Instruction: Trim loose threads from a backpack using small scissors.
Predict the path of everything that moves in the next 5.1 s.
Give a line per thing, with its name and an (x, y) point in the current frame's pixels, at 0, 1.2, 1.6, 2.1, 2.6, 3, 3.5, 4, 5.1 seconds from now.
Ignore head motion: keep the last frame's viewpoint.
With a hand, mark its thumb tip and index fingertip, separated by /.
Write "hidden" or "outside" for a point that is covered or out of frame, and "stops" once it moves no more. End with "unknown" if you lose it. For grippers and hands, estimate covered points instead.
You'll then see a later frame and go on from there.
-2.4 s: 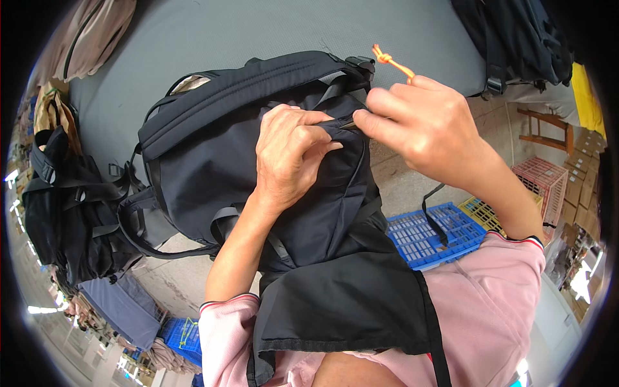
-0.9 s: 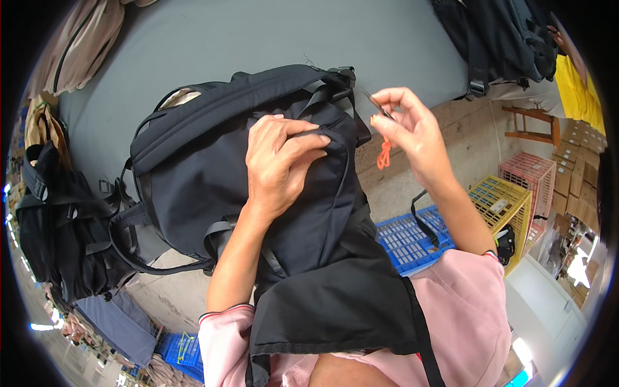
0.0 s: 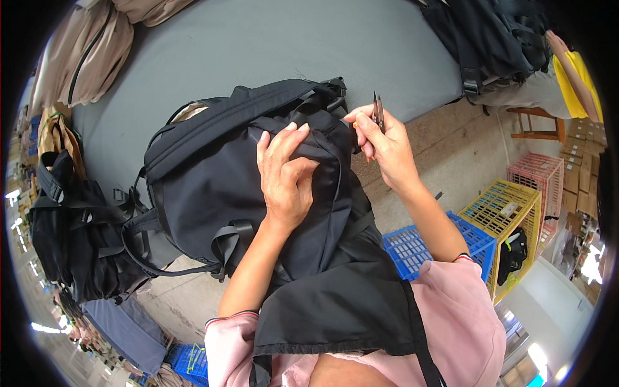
black backpack: (247, 184) (230, 157) (229, 175) (209, 191) (212, 185) (216, 180) (220, 180) (220, 180) (210, 184)
thread snips with orange cord: (378, 114) (361, 101) (341, 135) (272, 158) (304, 176) (363, 174) (319, 186) (315, 192) (351, 192)
left hand: (308, 159)/(306, 160) (313, 160)/(315, 152) (287, 160)/(284, 182) (303, 222)/(266, 230) (299, 220)/(282, 190) (312, 212)/(284, 189) (314, 216)/(284, 192) (318, 216)/(287, 193) (252, 238)/(277, 225)
right hand: (359, 114)/(347, 121) (350, 97)/(347, 85) (310, 154)/(311, 138) (255, 182)/(244, 181) (287, 187)/(285, 174) (326, 185)/(330, 158) (314, 194)/(318, 180) (313, 195)/(318, 183) (324, 193)/(329, 179)

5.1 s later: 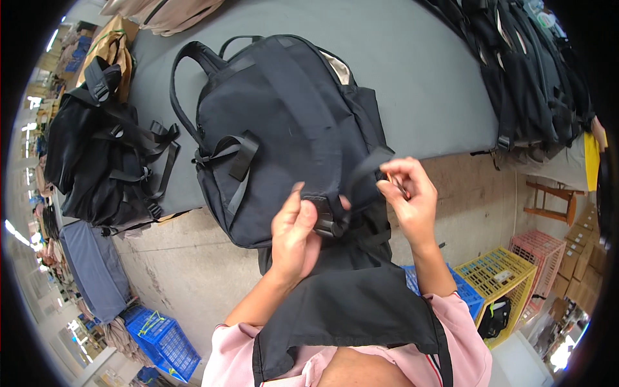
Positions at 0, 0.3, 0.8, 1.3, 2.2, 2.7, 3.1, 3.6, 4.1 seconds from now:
black backpack: (282, 137) (281, 139) (291, 141) (291, 140) (292, 141) (294, 145) (293, 149) (301, 149) (314, 138)
thread snips with orange cord: (399, 188) (378, 160) (367, 134) (388, 174) (391, 164) (405, 193) (356, 236) (437, 202) (422, 147)
left hand: (307, 197)/(329, 196) (347, 190)/(366, 201) (369, 210)/(344, 195) (360, 192)/(349, 164) (358, 184)/(345, 158) (309, 106)/(290, 99) (302, 76)/(274, 71) (310, 74)/(294, 67) (391, 170)/(392, 170)
right hand: (376, 183)/(385, 172) (360, 164)/(358, 156) (351, 143)/(342, 145) (376, 182)/(388, 165) (382, 167)/(392, 157) (386, 188)/(393, 184) (339, 243)/(352, 224) (410, 204)/(412, 192) (403, 149)/(411, 132)

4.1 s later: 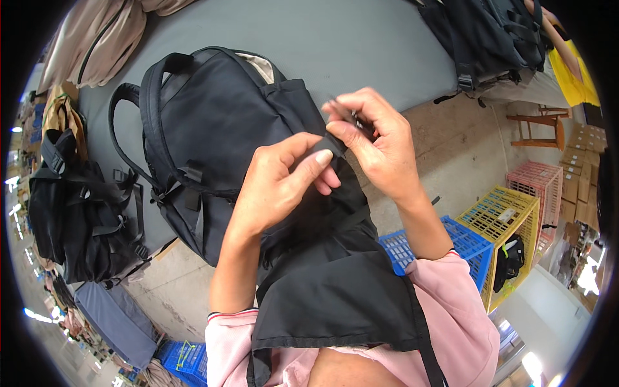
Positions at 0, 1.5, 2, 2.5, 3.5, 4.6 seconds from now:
black backpack: (232, 150) (222, 154) (222, 153) (227, 152) (218, 159) (226, 149)
thread snips with orange cord: (353, 118) (337, 190) (361, 174) (372, 156) (366, 163) (321, 182)
left hand: (326, 154)/(330, 152) (293, 151)/(303, 138) (289, 159)/(289, 140) (294, 159)/(290, 159) (325, 200)/(321, 195) (152, 82)/(146, 76)
right hand: (332, 127)/(334, 106) (323, 175)/(311, 165) (333, 166)/(325, 136) (337, 166)/(342, 156) (349, 164)/(353, 153) (306, 195)/(300, 176)

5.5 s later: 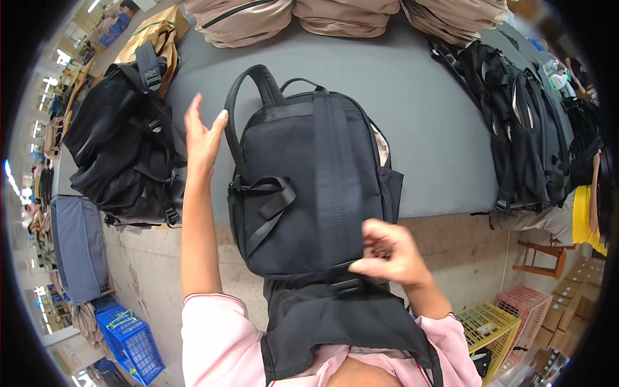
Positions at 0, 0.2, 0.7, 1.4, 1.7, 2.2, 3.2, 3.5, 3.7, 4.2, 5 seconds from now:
black backpack: (311, 186) (309, 190) (321, 195) (332, 171) (341, 160) (341, 182) (548, 103) (526, 103) stops
thread snips with orange cord: (379, 252) (468, 214) (407, 235) (419, 219) (471, 202) (499, 171) (534, 122) (513, 104) (488, 150) (450, 168) (471, 142)
black backpack: (108, 124) (108, 124) (108, 124) (108, 124) (108, 124) (108, 124) (108, 124) (108, 124) (108, 124) (115, 119) (312, 186)
left hand: (229, 115)/(211, 102) (233, 140)/(229, 125) (203, 200)/(202, 188) (245, 185)/(231, 161) (266, 158)/(264, 128) (268, 162)/(262, 132) (281, 147)/(277, 126) (266, 168)/(262, 149) (170, 130)/(151, 112) (114, 110)/(95, 92) (345, 273)/(346, 268)
right hand: (351, 268)/(360, 246) (451, 214)/(441, 169) (391, 245)/(392, 217) (400, 225)/(420, 190) (466, 189)/(458, 180) (397, 166)/(412, 140) (538, 117)/(540, 113) (530, 99)/(531, 92) (496, 137)/(491, 129) (450, 161)/(444, 158) (467, 128)/(459, 124)

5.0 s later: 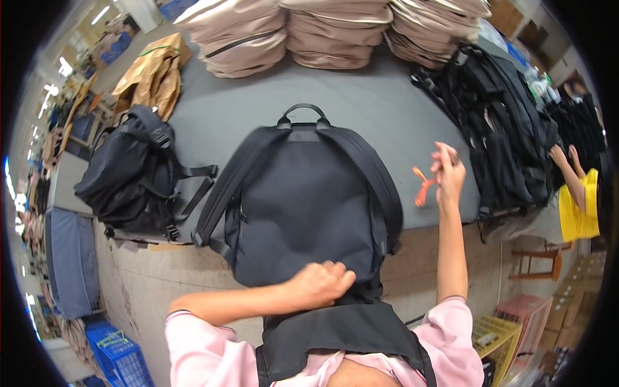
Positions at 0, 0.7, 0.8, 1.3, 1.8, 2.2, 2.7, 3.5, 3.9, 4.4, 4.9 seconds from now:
thread snips with orange cord: (449, 160) (377, 201) (392, 181) (335, 118) (321, 130) (329, 126) (338, 116) (333, 131) (329, 131) (332, 128) (358, 139)
black backpack: (305, 208) (322, 215) (328, 216) (322, 209) (319, 211) (322, 209) (326, 209) (331, 213) stops
left hand: (338, 285)/(338, 280) (289, 130)/(293, 126) (300, 136)/(305, 132) (302, 136)/(305, 129) (307, 137)/(310, 129) (305, 137)/(308, 129) (311, 135)/(301, 127) (317, 140)/(320, 136) (316, 140)/(319, 137) (315, 141)/(319, 138) (342, 139)/(346, 126)
right hand: (444, 147)/(437, 144) (368, 202)/(365, 190) (381, 178)/(380, 164) (329, 125)/(332, 112) (327, 137)/(325, 126) (332, 134)/(331, 121) (334, 119)/(337, 112) (338, 138)/(337, 125) (335, 137)/(333, 125) (337, 132)/(334, 123) (348, 145)/(352, 137)

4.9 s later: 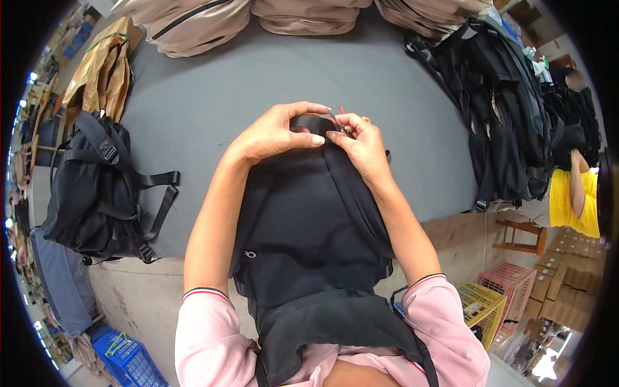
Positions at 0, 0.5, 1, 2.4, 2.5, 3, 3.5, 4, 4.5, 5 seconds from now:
thread snips with orange cord: (340, 125) (336, 130) (325, 123) (337, 120) (338, 118) (334, 122) (326, 118) (324, 115) (337, 109) (320, 114)
left hand: (321, 133)/(325, 111) (303, 111)/(307, 112) (303, 109)/(305, 105) (312, 108)/(315, 106) (317, 104)/(317, 107) (318, 104)/(314, 105) (316, 104)/(315, 104) (315, 99)/(316, 100) stops
right hand: (329, 133)/(332, 123) (336, 135)/(342, 124) (328, 129)/(330, 120) (326, 126)/(325, 120) (325, 126)/(326, 125) (336, 129)/(338, 116) (337, 123)/(335, 114) (335, 119)/(334, 113) (336, 116)/(336, 104) (336, 113)/(334, 112)

